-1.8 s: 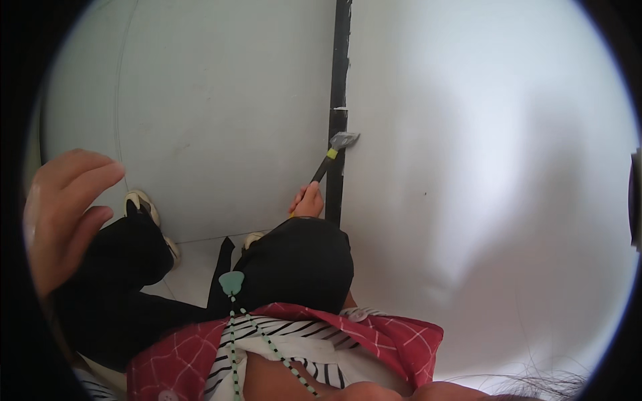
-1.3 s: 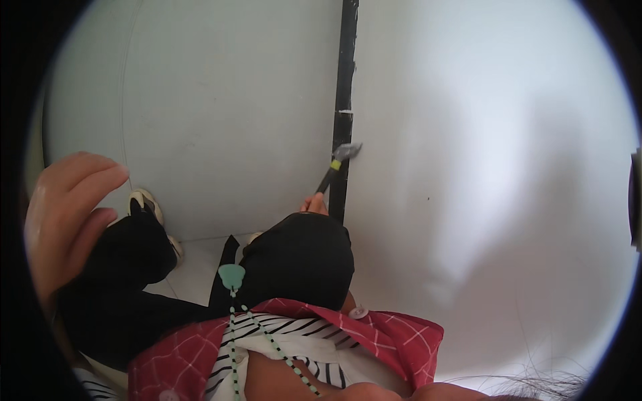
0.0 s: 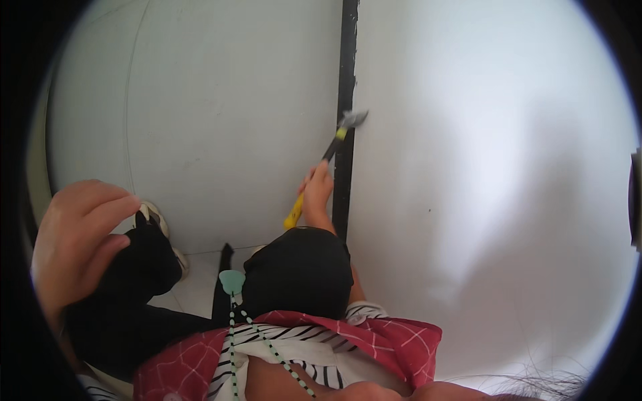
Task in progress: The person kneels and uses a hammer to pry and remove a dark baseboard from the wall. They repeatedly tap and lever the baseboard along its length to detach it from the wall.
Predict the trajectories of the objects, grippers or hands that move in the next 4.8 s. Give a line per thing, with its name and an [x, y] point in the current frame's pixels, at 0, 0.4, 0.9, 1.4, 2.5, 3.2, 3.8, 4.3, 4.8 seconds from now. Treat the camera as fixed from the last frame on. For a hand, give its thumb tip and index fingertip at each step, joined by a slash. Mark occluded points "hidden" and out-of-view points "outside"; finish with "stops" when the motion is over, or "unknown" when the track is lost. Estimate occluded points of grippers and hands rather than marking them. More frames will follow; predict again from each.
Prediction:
long scraper with black and yellow handle: [324, 164] [326, 144] [323, 128] [315, 137] [323, 127] [329, 130] [336, 101] [318, 119] [311, 138]
left hand: [124, 227]/[135, 190] [185, 187]/[189, 171] [292, 166]/[291, 172] [304, 173]/[298, 166] [312, 166]/[311, 164] [306, 158]/[304, 156] [319, 136]/[317, 134] [311, 154]/[308, 157] [311, 151]/[305, 159]
right hand: [333, 169]/[318, 180] [321, 148]/[307, 157] [315, 134]/[303, 141] [321, 144]/[317, 149] [322, 123]/[317, 135] [322, 120]/[318, 130] [332, 93]/[328, 103] [311, 113]/[314, 121] [303, 130]/[312, 142]

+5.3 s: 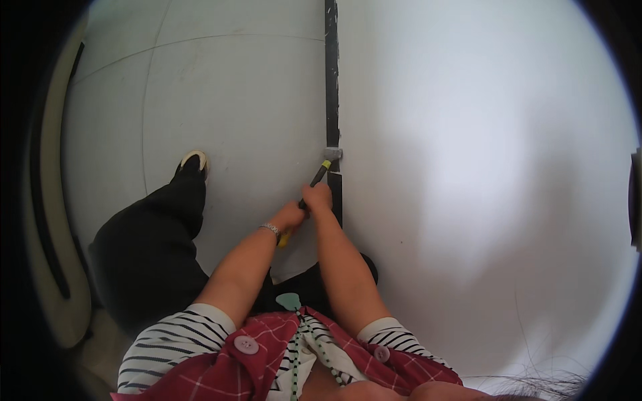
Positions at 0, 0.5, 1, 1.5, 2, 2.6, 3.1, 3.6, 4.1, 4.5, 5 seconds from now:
long scraper with black and yellow handle: [311, 189] [310, 189] [315, 183] [310, 199] [301, 210] [313, 191] [319, 178] [327, 172] [319, 168] [317, 167] [319, 158]
left hand: [307, 213]/[304, 218] [307, 212]/[305, 217] [305, 203]/[302, 200] [300, 215]/[299, 212] [317, 220]/[312, 205] [310, 218]/[308, 207] [320, 201]/[316, 189] [329, 199]/[320, 188] [324, 186]/[315, 177] [328, 190]/[320, 182] [323, 183]/[313, 175]
right hand: [304, 184]/[309, 193] [304, 182]/[309, 190] [303, 180]/[309, 179] [306, 189]/[304, 194] [316, 186]/[313, 199] [312, 177]/[305, 192] [318, 162]/[313, 178] [323, 157]/[318, 174] [317, 148]/[311, 169] [321, 152]/[316, 170] [312, 143]/[306, 162]

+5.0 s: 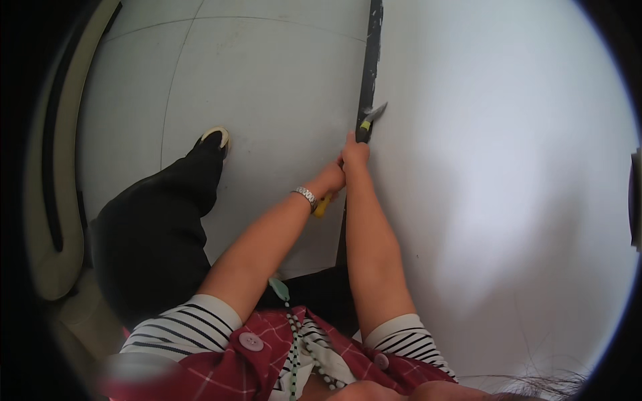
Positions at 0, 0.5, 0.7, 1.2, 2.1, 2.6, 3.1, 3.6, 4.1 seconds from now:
long scraper with black and yellow handle: [351, 151] [336, 210] [343, 186] [344, 184] [341, 200] [327, 197] [327, 200] [343, 196] [322, 220]
left hand: [352, 179]/[342, 169] [329, 239]/[331, 221] [340, 210]/[334, 196] [341, 207]/[337, 199] [332, 220]/[328, 215] [330, 215]/[329, 202] [326, 216]/[324, 207] [339, 212]/[335, 206] [317, 243]/[314, 235]
right hand: [346, 135]/[336, 153] [338, 190]/[333, 203] [341, 166]/[334, 180] [347, 169]/[340, 182] [341, 182]/[335, 193] [337, 178]/[331, 190] [331, 176]/[329, 189] [346, 175]/[343, 187] [327, 202]/[322, 214]

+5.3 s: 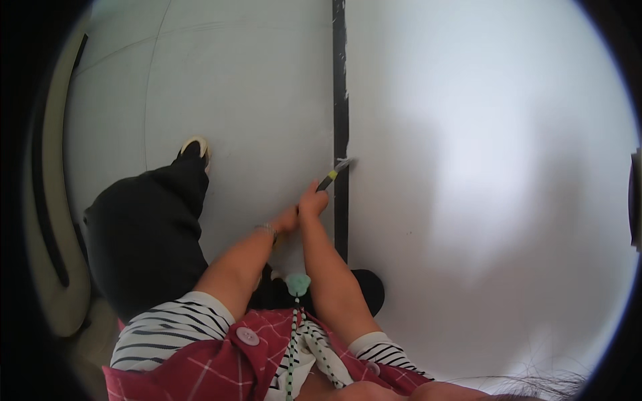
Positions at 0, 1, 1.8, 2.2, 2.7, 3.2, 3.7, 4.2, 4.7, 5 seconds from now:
long scraper with black and yellow handle: [313, 197] [312, 200] [318, 202] [314, 201] [317, 195] [320, 195] [325, 194] [325, 188] [313, 217] [315, 215]
left hand: [309, 220]/[307, 212] [310, 222]/[308, 214] [319, 214]/[317, 207] [318, 214]/[316, 207] [319, 221]/[319, 211] [323, 216]/[321, 209] [325, 226]/[321, 217] [324, 220]/[322, 211] [317, 236]/[315, 229] [315, 240]/[315, 231]
right hand: [314, 179]/[312, 192] [314, 181]/[313, 193] [319, 178]/[318, 191] [317, 177]/[317, 189] [320, 173]/[320, 185] [322, 170]/[324, 183] [324, 176]/[325, 187] [322, 172]/[322, 183] [313, 198]/[313, 209] [314, 200]/[317, 209]

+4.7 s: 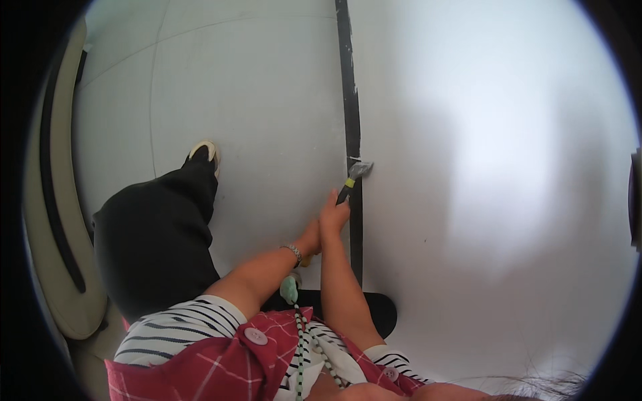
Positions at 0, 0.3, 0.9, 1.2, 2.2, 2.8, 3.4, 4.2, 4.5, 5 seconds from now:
long scraper with black and yellow handle: [335, 208] [337, 205] [337, 208] [335, 202] [334, 200] [339, 170] [348, 150] [359, 121] [347, 144] [369, 100]
left hand: [339, 229]/[337, 221] [337, 233]/[336, 223] [339, 236]/[337, 222] [334, 228]/[332, 215] [334, 221]/[333, 212] [341, 201]/[339, 186] [347, 179]/[344, 171] [364, 134]/[357, 137] [350, 152]/[347, 151] [374, 123]/[366, 127]
right hand: [335, 186]/[334, 198] [336, 188]/[339, 198] [339, 187]/[339, 198] [334, 184]/[333, 194] [333, 178]/[335, 189] [338, 153]/[339, 166] [345, 130]/[347, 146] [358, 100]/[358, 116] [343, 119]/[348, 134] [361, 77]/[359, 98]

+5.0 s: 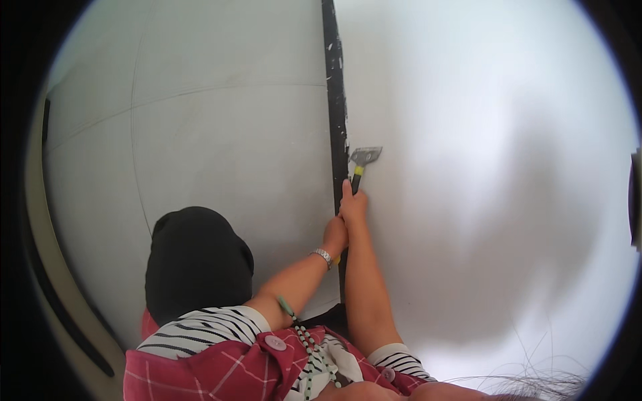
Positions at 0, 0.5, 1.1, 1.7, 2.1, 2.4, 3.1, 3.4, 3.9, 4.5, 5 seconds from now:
long scraper with black and yellow handle: [351, 200] [355, 196] [334, 172] [329, 168] [329, 166] [329, 173] [334, 145] [333, 159] [333, 148] [335, 126] [334, 111]
left hand: [355, 223]/[348, 221] [372, 204]/[363, 192] [303, 168]/[296, 171] [309, 197]/[306, 193] [314, 205]/[311, 201] [309, 206]/[307, 204] [317, 182]/[320, 178] [317, 192]/[318, 189] [319, 182]/[315, 182] [316, 167]/[316, 165] [317, 151]/[317, 151]
right hand: [345, 181]/[343, 196] [354, 187]/[350, 194] [340, 161]/[331, 171] [337, 155]/[325, 163] [336, 150]/[328, 159] [338, 155]/[328, 164] [342, 127]/[333, 138] [340, 137]/[331, 149] [339, 128]/[331, 140] [342, 108]/[332, 120] [341, 92]/[330, 104]

